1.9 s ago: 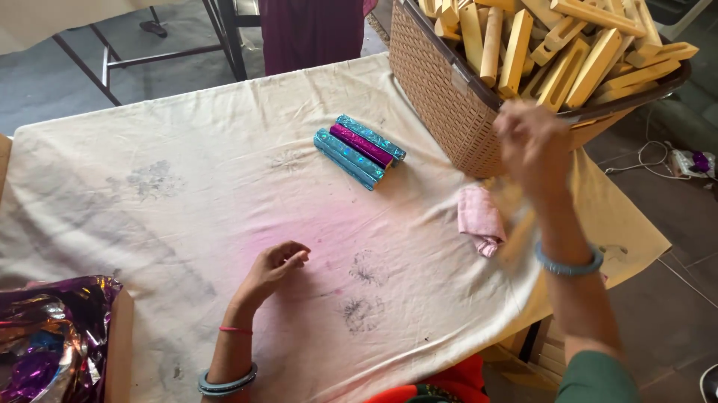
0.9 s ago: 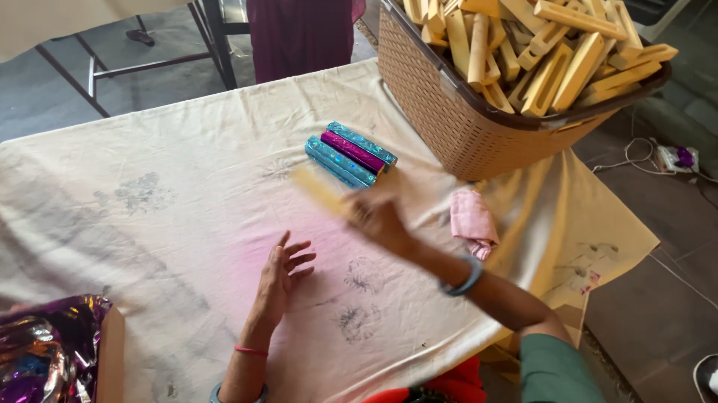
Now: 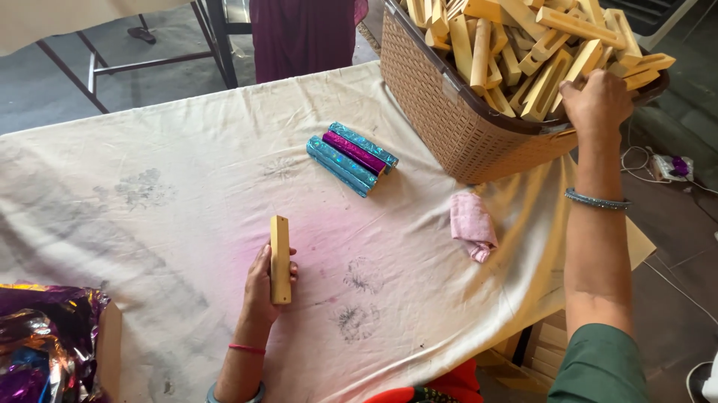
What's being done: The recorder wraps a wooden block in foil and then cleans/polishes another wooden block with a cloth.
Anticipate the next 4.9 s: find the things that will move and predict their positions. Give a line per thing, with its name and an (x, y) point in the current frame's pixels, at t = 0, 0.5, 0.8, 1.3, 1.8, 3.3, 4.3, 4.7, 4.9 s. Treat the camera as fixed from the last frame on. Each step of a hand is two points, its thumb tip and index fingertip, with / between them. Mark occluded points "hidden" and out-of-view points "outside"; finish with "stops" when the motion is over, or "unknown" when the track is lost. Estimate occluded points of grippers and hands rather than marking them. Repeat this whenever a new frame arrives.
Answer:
slotted wooden block: (280, 260) (278, 256) (273, 253) (264, 255) (257, 257) (259, 254) (232, 253) (250, 272) (251, 270)
slotted wooden block: (577, 76) (499, 106) (434, 130) (217, 286) stops
pink cloth: (472, 225) (472, 225) (472, 225) (472, 225) (427, 219) (265, 230) (235, 308) (217, 226) (234, 241)
left hand: (265, 247)/(281, 238) (263, 243)/(280, 231) (260, 241)/(269, 226) (242, 243)/(253, 223) (243, 243)/(261, 228) (251, 241)/(258, 221) (217, 246)/(224, 221) (238, 244)/(259, 243) (237, 243)/(258, 248)
right hand: (564, 85)/(581, 84) (537, 80)/(543, 66) (436, 165)/(438, 151) (390, 216)/(397, 197) (419, 213)/(417, 204) (272, 249)/(259, 241) (250, 318)/(231, 305) (232, 240)/(217, 222) (242, 255)/(230, 232)

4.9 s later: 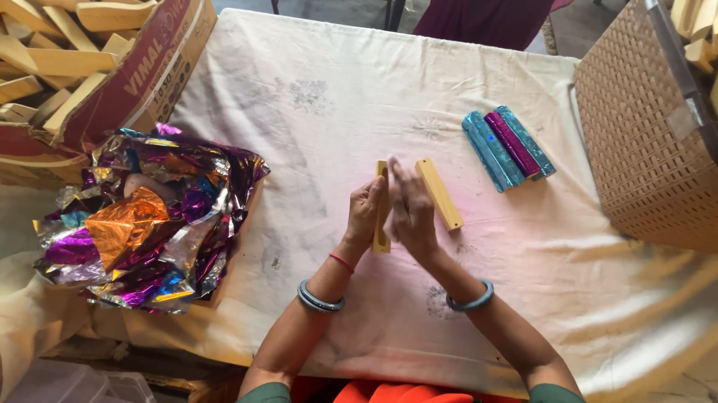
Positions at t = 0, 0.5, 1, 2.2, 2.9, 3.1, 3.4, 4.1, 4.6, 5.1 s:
slotted wooden block: (381, 207) (378, 204) (370, 191) (391, 183) (364, 166) (362, 165) (373, 186) (368, 192) stops
slotted wooden block: (440, 195) (440, 195) (440, 195) (440, 195) (440, 195) (440, 195) (436, 183) (407, 207) (395, 191) (400, 214)
pink cloth: (395, 174) (377, 181) (355, 226) (390, 155) (372, 194) (387, 221) (446, 189) (403, 193) (388, 230) (412, 164)
left hand: (379, 179)/(392, 192) (372, 182)/(387, 184) (360, 173)/(377, 167) (364, 176)/(395, 190) (349, 169)/(376, 180) (361, 169)/(364, 157) (382, 192)/(372, 166) (386, 186)/(415, 187) (385, 182)/(400, 182) (395, 188)/(417, 199)
right hand: (392, 189)/(391, 165) (377, 195)/(374, 172) (366, 244)/(356, 218) (384, 172)/(383, 152) (370, 216)/(369, 193) (392, 222)/(382, 207) (436, 207)/(449, 178) (404, 213)/(405, 187) (389, 246)/(385, 227) (407, 186)/(405, 165)

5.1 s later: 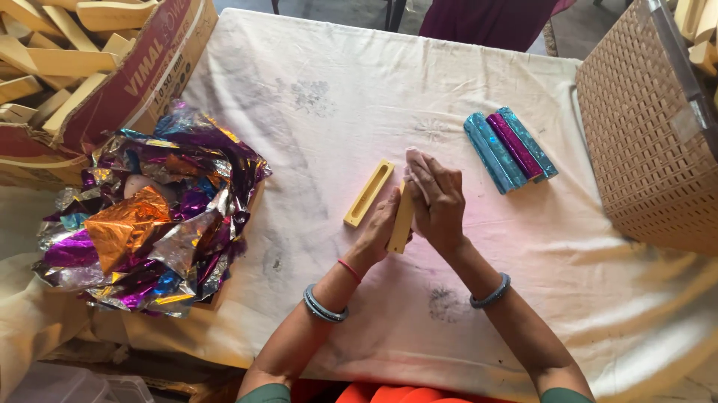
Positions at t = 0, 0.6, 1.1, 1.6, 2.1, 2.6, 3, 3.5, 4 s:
slotted wooden block: (402, 215) (400, 204) (395, 192) (404, 212) (399, 200) (395, 197) (403, 205) (394, 198) (384, 191)
pink cloth: (413, 163) (420, 195) (377, 231) (433, 195) (433, 196) (423, 239) (439, 205) (421, 227) (401, 246)
left hand: (394, 187)/(417, 198) (395, 189)/(409, 194) (382, 182)/(398, 185) (402, 190)/(417, 200) (395, 184)/(412, 187) (387, 182)/(404, 190) (398, 187)/(410, 213) (387, 181)/(407, 194) (372, 174)/(393, 182)
right hand: (407, 186)/(405, 165) (420, 166)/(419, 143) (382, 246)/(372, 227) (422, 176)/(423, 160) (435, 169)/(432, 156) (402, 228)/(397, 212) (421, 183)/(422, 178) (402, 212)/(394, 200) (402, 250)/(401, 239)

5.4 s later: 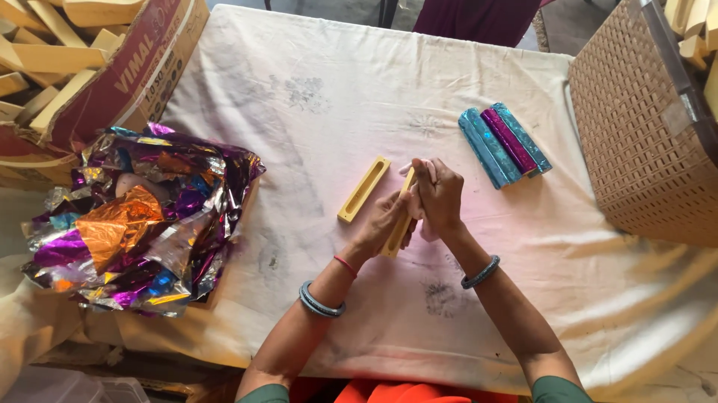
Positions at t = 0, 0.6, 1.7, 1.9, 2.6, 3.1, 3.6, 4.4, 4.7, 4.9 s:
slotted wooden block: (401, 213) (362, 190) (378, 223) (380, 227) (382, 220) (363, 202) (411, 204) (412, 190) (398, 187) (409, 180)
pink cloth: (422, 196) (378, 202) (402, 234) (412, 241) (433, 287) (378, 237) (431, 229) (422, 204) (412, 229) (390, 191)
left hand: (403, 192)/(416, 206) (350, 173)/(366, 186) (375, 179)/(387, 177) (386, 184)/(392, 180) (390, 188)/(383, 178) (337, 174)/(350, 169) (389, 191)/(393, 206) (407, 207)/(409, 189) (386, 194)/(403, 198) (381, 196)/(404, 202)
right hand: (414, 160)/(409, 169) (372, 218)/(376, 200) (397, 196)/(396, 197) (394, 202)/(395, 205) (396, 256)/(394, 252) (367, 246)/(367, 218) (449, 192)/(448, 192) (418, 203)/(422, 184) (419, 212)/(413, 199) (407, 218)/(401, 194)

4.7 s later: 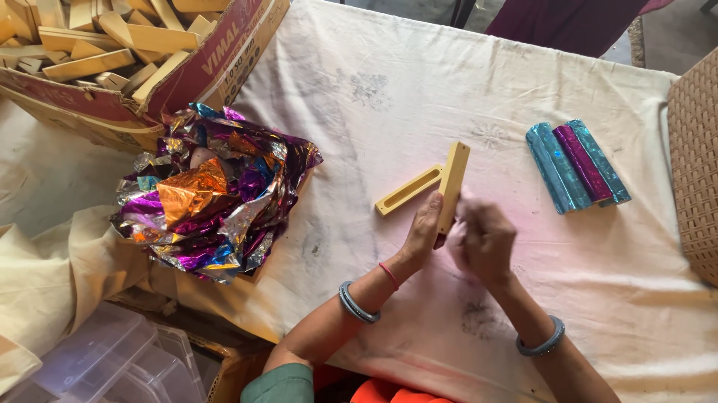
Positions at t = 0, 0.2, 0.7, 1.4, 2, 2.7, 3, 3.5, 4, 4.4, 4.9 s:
slotted wooden block: (409, 189) (409, 189) (409, 189) (409, 189) (409, 189) (409, 189) (409, 189) (409, 189) (405, 191) (419, 202) (416, 196)
slotted wooden block: (451, 188) (464, 183) (476, 226) (496, 228) (449, 189) (453, 191) (433, 188) (453, 216) (509, 215) stops
pink cloth: (460, 233) (442, 191) (499, 188) (526, 219) (451, 254) (454, 255) (440, 264) (472, 237) (525, 239) (523, 236) (508, 235)
left hand: (438, 194)/(455, 201) (432, 195)/(456, 205) (465, 214)/(479, 235) (484, 234)/(482, 252) (450, 202)/(451, 200) (447, 204)/(461, 204) (434, 187)/(435, 177) (452, 199)/(462, 225) (425, 207)/(395, 186) (403, 207)/(404, 193) (395, 204)/(391, 187)
right hand: (470, 216)/(466, 202) (456, 221)/(454, 196) (495, 202)/(496, 180) (553, 187)/(535, 194) (464, 221)/(455, 212) (464, 222)/(456, 213) (442, 234)/(439, 232) (470, 202)/(478, 186) (523, 197)/(539, 196) (511, 221)/(537, 198) (515, 220)/(506, 205)

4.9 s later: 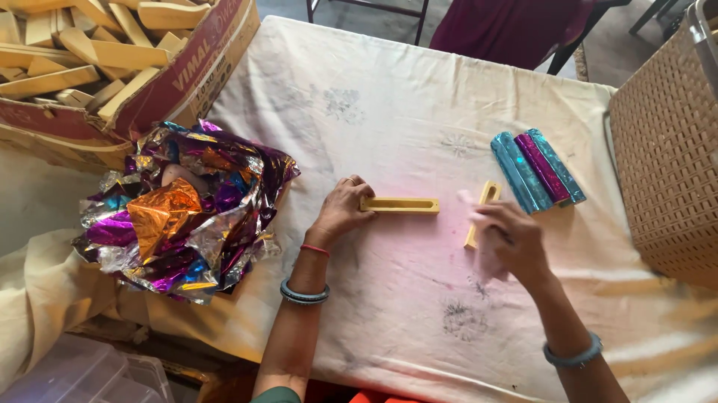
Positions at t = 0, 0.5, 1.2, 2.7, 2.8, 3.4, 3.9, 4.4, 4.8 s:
slotted wooden block: (399, 205) (401, 207) (399, 199) (378, 204) (377, 201) (388, 215) (396, 233) (362, 201) (375, 194)
pink cloth: (485, 238) (373, 212) (419, 220) (398, 249) (381, 254) (423, 201) (420, 206) (381, 225) (405, 218)
left hand: (375, 215)/(371, 198) (369, 205)/(371, 199) (396, 194)/(395, 181) (369, 171)/(387, 180) (365, 168)/(384, 164) (401, 187)/(409, 192) (406, 195)/(413, 197) (341, 168)/(357, 174) (346, 174)/(348, 171)
right hand: (489, 224)/(480, 210) (373, 210)/(371, 205) (415, 223)/(416, 207) (402, 261)/(390, 246) (390, 264)/(378, 246) (428, 172)/(426, 161) (421, 193)/(417, 181) (376, 234)/(379, 209) (393, 217)/(408, 198)

